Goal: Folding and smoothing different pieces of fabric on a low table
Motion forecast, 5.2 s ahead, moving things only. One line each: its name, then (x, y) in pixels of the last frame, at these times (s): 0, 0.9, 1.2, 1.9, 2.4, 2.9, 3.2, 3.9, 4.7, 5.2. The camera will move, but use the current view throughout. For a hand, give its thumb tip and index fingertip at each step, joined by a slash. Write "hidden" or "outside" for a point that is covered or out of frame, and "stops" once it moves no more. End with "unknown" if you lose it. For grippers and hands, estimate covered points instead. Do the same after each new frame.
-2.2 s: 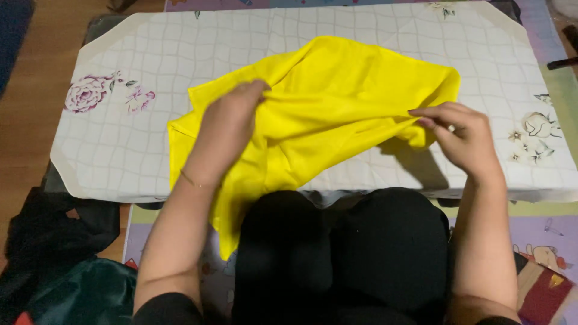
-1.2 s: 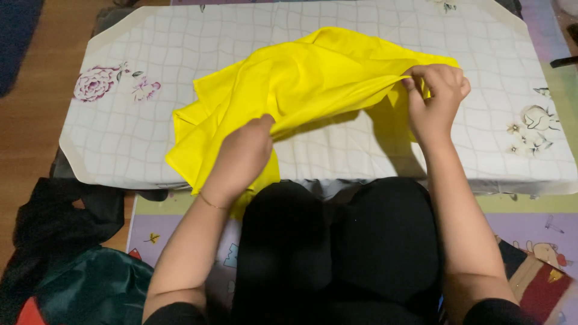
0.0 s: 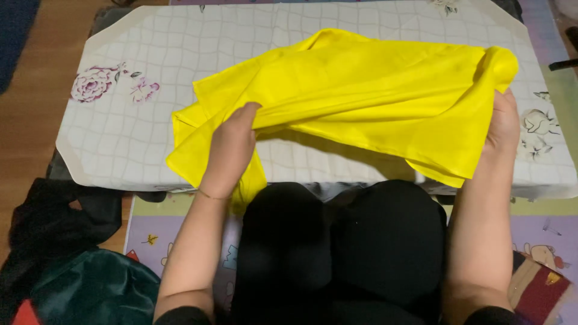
yellow cloth: (339, 95) (338, 145) (334, 149) (311, 107) (327, 123) (307, 96) (307, 89) (312, 96) (320, 99) (310, 120)
left hand: (248, 133)/(261, 107) (251, 88)/(252, 75) (247, 87)/(237, 69) outside (231, 73)/(204, 59) (145, 16)/(146, 10) (241, 87)/(238, 64) (312, 187)/(311, 164) (263, 175)/(269, 162) (246, 107)/(248, 97)
right hand: (454, 91)/(453, 90) (425, 83)/(420, 68) (415, 70)/(413, 46) outside (424, 67)/(448, 50) (448, 36)/(457, 29) (407, 91)/(404, 75) (379, 179)/(364, 170) (413, 194)/(396, 172) (447, 55)/(449, 45)

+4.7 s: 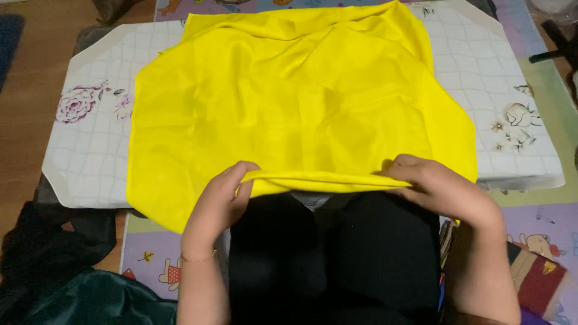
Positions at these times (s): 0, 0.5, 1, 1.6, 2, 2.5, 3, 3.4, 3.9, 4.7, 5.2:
yellow cloth: (303, 110) (297, 129) (295, 129) (297, 106) (294, 115) (290, 109) (294, 103) (293, 116) (295, 114) (293, 128) (298, 125)
left hand: (252, 188)/(257, 174) (231, 121)/(233, 112) (237, 35)/(239, 33) outside (215, 31)/(212, 29) (181, 16)/(181, 13) (182, 55)/(160, 51) (171, 65)/(144, 70) (198, 48)/(183, 43) (378, 151)/(385, 120) (385, 178)/(403, 146)
right hand: (399, 197)/(381, 177) (422, 61)/(423, 51) (414, 33)/(417, 28) outside (425, 45)/(441, 41) (426, 22)/(430, 21) (417, 27)/(421, 16) (403, 86)/(404, 74) (350, 96)/(348, 74) (437, 58)/(448, 60) outside

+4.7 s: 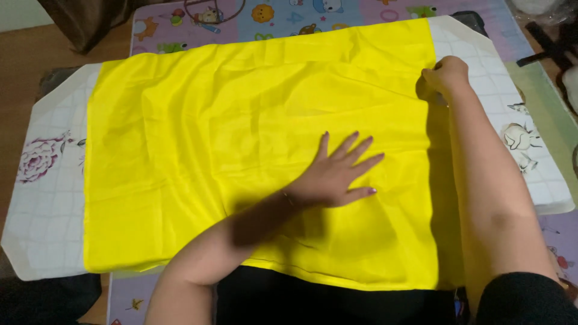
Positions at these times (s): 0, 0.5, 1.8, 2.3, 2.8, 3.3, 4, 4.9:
yellow cloth: (280, 152) (284, 151) (288, 161) (288, 166) (292, 167) (292, 162) (278, 115) (283, 100)
left hand: (368, 189)/(374, 152) (378, 220)/(395, 183) (299, 250)/(307, 226) (266, 244)/(281, 224) (139, 288)/(141, 256) (93, 287)/(98, 257) (101, 158)/(108, 138) (216, 159)/(201, 137)
right hand: (425, 72)/(437, 73) outside (378, 249)/(363, 242) (382, 247)/(368, 237) (461, 232)/(449, 215) (528, 184)/(523, 175) (453, 84)/(449, 74) (360, 154)/(357, 127)

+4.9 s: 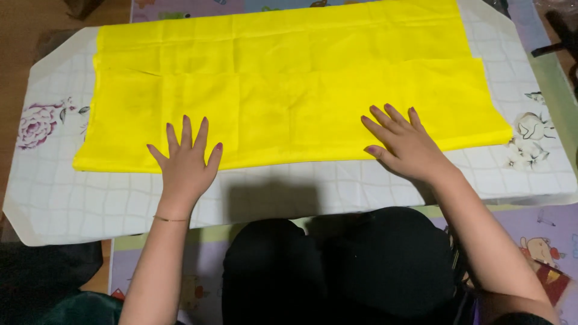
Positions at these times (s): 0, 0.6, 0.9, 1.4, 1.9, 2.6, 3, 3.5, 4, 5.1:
yellow cloth: (289, 88) (288, 95) (288, 94) (294, 98) (292, 108) (292, 108) (292, 108) (292, 108) (292, 108) (305, 103)
left hand: (220, 146)/(205, 124) (92, 162)/(78, 159) (74, 159)/(70, 165) (48, 180)/(48, 197) (279, 165)/(278, 136) (212, 151)/(189, 128) (254, 122)/(251, 98) (234, 164)/(223, 134) (207, 184)/(187, 155) (80, 156)/(64, 147)
right hand: (365, 146)/(362, 119) (486, 114)/(508, 114) (503, 118)/(513, 123) (531, 127)/(545, 128) (346, 166)/(329, 141) (381, 135)/(384, 105) (339, 115)/(340, 91) (370, 158)/(368, 122) (419, 164)/(412, 136) (546, 105)/(558, 97)

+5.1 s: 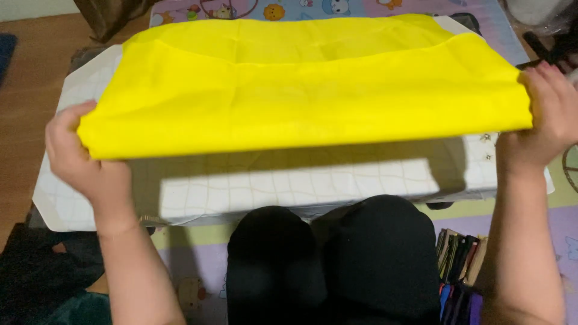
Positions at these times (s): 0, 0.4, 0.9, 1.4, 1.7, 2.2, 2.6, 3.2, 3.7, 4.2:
yellow cloth: (303, 86) (311, 112) (307, 116) (308, 115) (299, 119) (299, 119) (299, 119) (293, 116) (294, 113) (292, 106)
left hand: (108, 120)/(97, 108) (160, 206)/(166, 186) (134, 219)/(134, 195) (112, 239)/(112, 214) (135, 188)/(124, 154) (281, 109)/(275, 89) (216, 69)/(201, 54) (151, 45)/(133, 40) (129, 25)/(130, 28) (82, 51)/(79, 47)
right hand: (513, 85)/(521, 76) (478, 163)/(467, 150) (512, 166)/(502, 156) (529, 194)/(515, 159) (489, 156)/(480, 117) (321, 107)/(319, 90) (375, 56)/(381, 42) (434, 29)/(433, 24) (441, 13)/(451, 15) (497, 24)/(494, 23)

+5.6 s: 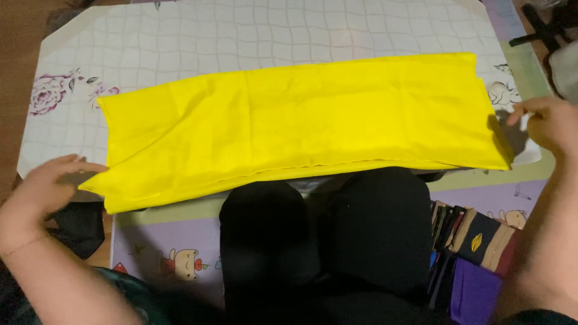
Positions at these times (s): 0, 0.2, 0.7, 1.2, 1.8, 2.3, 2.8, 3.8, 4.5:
yellow cloth: (298, 122) (298, 122) (296, 125) (298, 111) (306, 100) (295, 83) stops
left hand: (73, 193)/(99, 169) (97, 134)/(87, 126) (107, 83)/(99, 80) (182, 77)/(188, 56) (172, 65)/(167, 64) (256, 76)/(243, 48) (226, 108)/(206, 88) (245, 59)/(234, 39) (249, 67)/(238, 42)
right hand: (540, 124)/(514, 120) (505, 91)/(495, 82) (475, 54)/(482, 56) (420, 54)/(407, 46) (421, 62)/(424, 50) (348, 63)/(348, 37) (385, 93)/(392, 73) (337, 47)/(343, 27) (344, 58)/(349, 32)

